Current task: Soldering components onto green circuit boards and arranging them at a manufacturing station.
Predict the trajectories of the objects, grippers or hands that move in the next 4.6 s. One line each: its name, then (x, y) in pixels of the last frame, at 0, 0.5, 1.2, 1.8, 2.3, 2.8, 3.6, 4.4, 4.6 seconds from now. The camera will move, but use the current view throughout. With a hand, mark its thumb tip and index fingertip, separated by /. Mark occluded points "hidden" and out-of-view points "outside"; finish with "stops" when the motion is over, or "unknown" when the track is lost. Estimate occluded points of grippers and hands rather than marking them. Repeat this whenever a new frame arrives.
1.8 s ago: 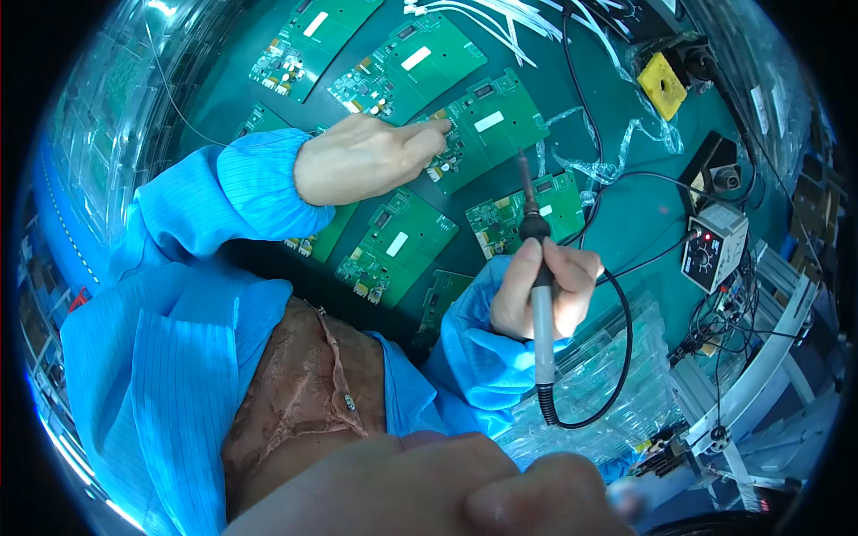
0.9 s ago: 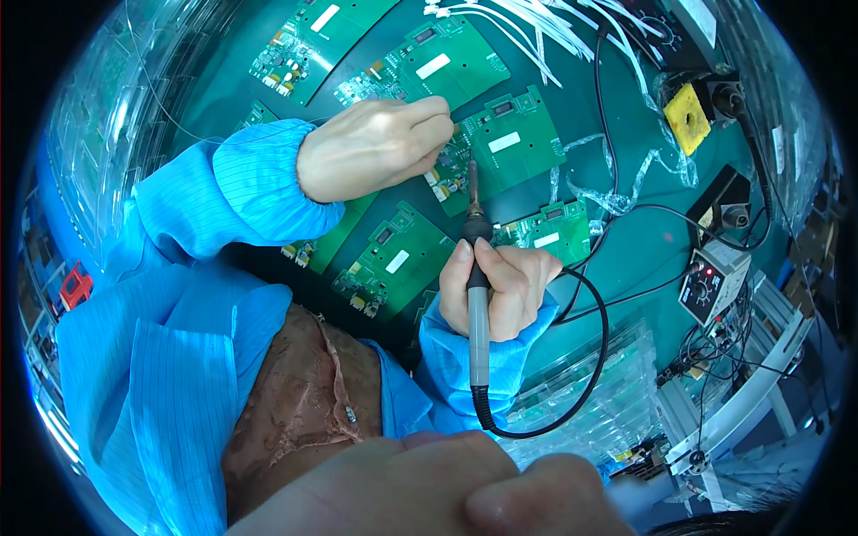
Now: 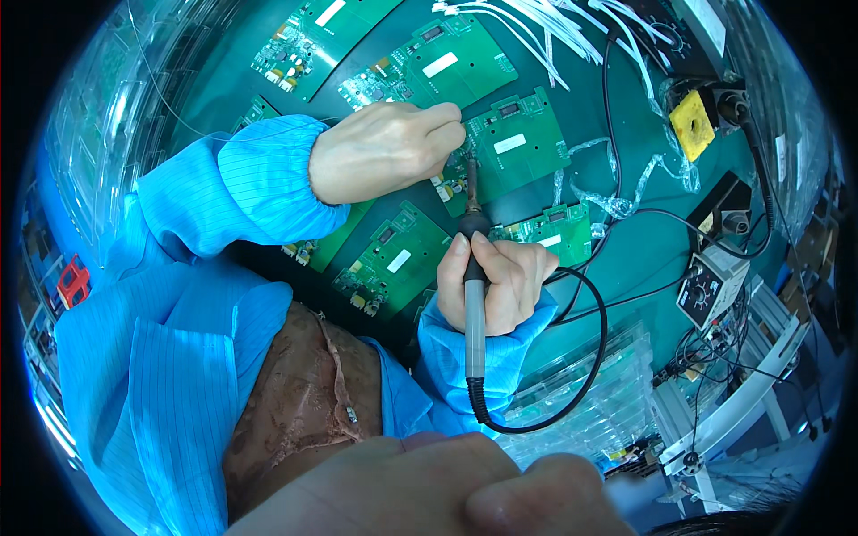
soldering iron: (475, 265) (477, 273) (472, 267) (472, 269) (471, 270) (475, 271) (473, 266) (472, 268) (488, 277)
right hand: (461, 232)/(473, 235) (463, 238)/(475, 243) (457, 235)/(475, 237) (454, 236)/(471, 242) (453, 236)/(471, 239) (459, 238)/(478, 242) (455, 235)/(473, 237) (457, 239)/(476, 242) (478, 244)/(493, 247)

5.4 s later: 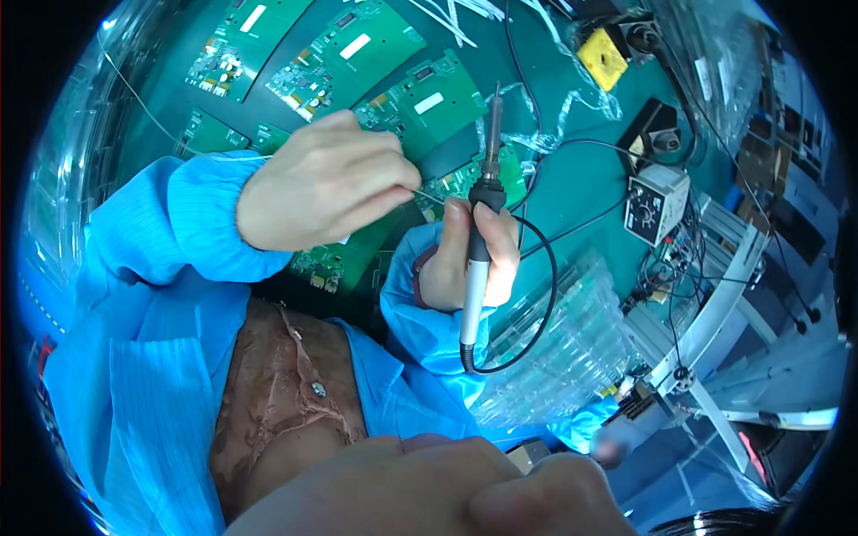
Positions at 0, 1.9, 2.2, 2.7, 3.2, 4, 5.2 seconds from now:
soldering iron: (481, 234) (444, 211) (442, 212) (448, 216) (441, 212) (468, 225) (439, 209)
solder wire: (188, 149) (181, 117) (180, 118) (179, 114) (177, 115) stops
left hand: (396, 198)/(403, 185) (338, 129)/(351, 114) stops
right hand: (448, 205)/(471, 203) (432, 184)/(452, 202) (426, 188)/(449, 203) (432, 190)/(456, 205) (427, 181)/(445, 200) (450, 213)/(487, 220) (416, 180)/(440, 195)

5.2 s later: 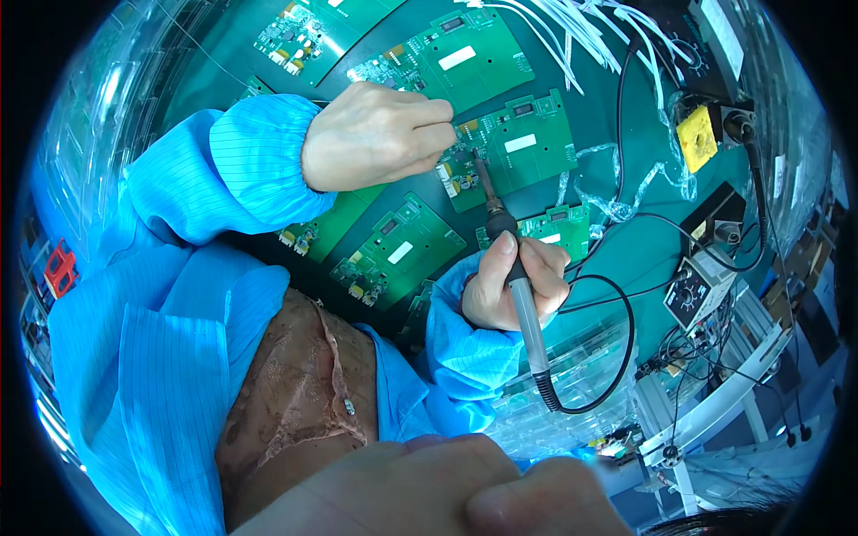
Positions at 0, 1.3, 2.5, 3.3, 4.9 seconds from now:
soldering iron: (515, 265) (531, 285) (536, 345) (511, 326) (505, 322)
solder wire: (239, 80) (234, 80) (251, 102) (265, 102) (260, 96)
left hand: (431, 143)/(442, 134) (428, 143)/(440, 133) (475, 216)/(489, 214) (465, 213)/(477, 212) (468, 218)/(475, 210)
right hand: (498, 228)/(520, 252) (527, 252)/(542, 276) (538, 316)/(543, 338) (503, 291)/(522, 320) (495, 287)/(517, 319)

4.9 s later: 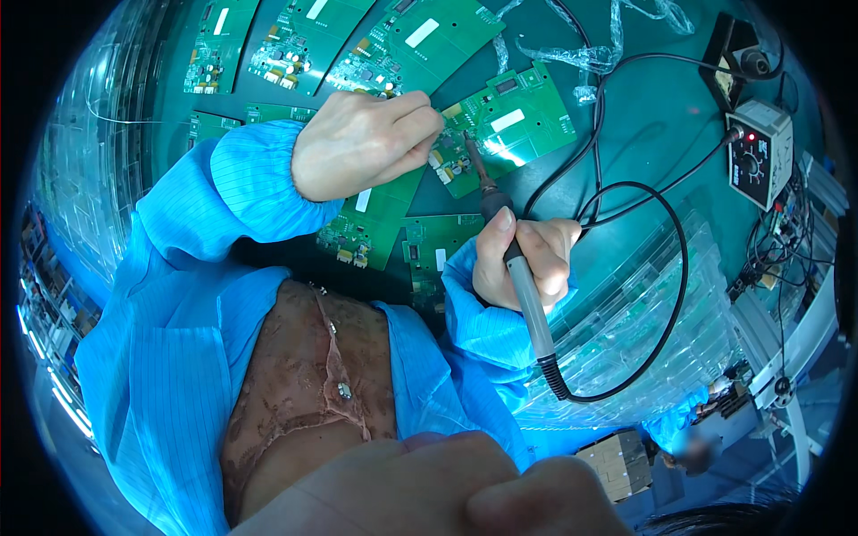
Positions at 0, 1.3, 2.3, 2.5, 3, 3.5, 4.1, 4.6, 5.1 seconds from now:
soldering iron: (511, 247) (509, 263) (502, 257) (501, 254) (498, 248) (526, 264) (530, 257) (517, 247) (513, 239)
right hand: (488, 208)/(518, 234) (510, 226)/(524, 252) (499, 216)/(518, 243) (497, 214)/(518, 239) (486, 210)/(507, 233) (526, 226)/(535, 255) (526, 219)/(539, 248) (512, 207)/(525, 237) (498, 201)/(523, 230)

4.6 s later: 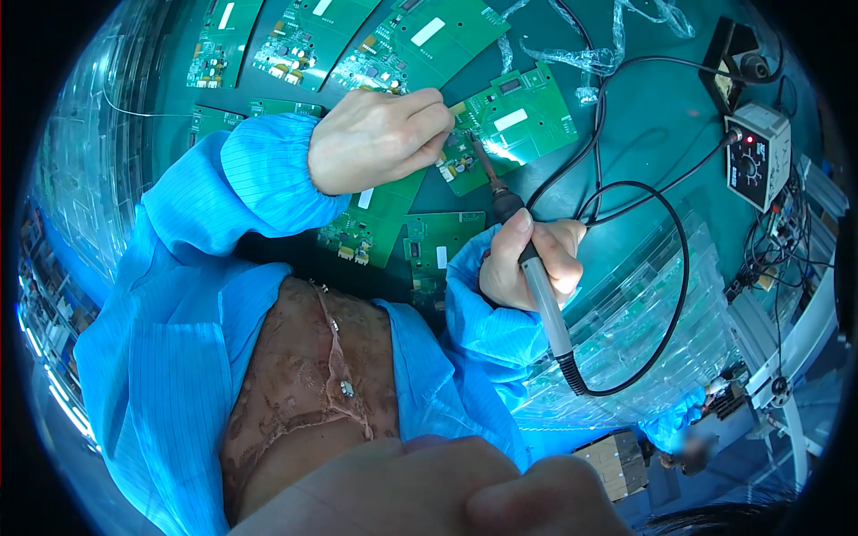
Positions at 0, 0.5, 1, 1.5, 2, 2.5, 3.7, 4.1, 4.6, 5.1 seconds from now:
soldering iron: (523, 245) (519, 238) (553, 263) (595, 291) (620, 329) (571, 314) (452, 255) (450, 248) (456, 245) (445, 250)
solder wire: (181, 114) (181, 114) (179, 113) (182, 145) (258, 187) (306, 169) (258, 166) stops
green circuit board: (367, 213) (367, 213) (367, 213) (367, 213) (367, 213) (413, 142) (403, 154) stops
left hand: (435, 135)/(437, 126) (433, 136)/(436, 126) (416, 118)/(419, 105) (367, 121)/(368, 109) (369, 218)/(367, 214) (391, 194)/(397, 180) (357, 165)/(346, 167) stops
right hand: (518, 207)/(531, 236) (505, 201)/(529, 229) (550, 224)/(562, 253) (616, 258)/(608, 283) (644, 317)/(632, 331) (585, 294)/(585, 306) (437, 210)/(452, 235) (437, 207)/(453, 233) (442, 209)/(461, 233) (437, 212)/(448, 242)

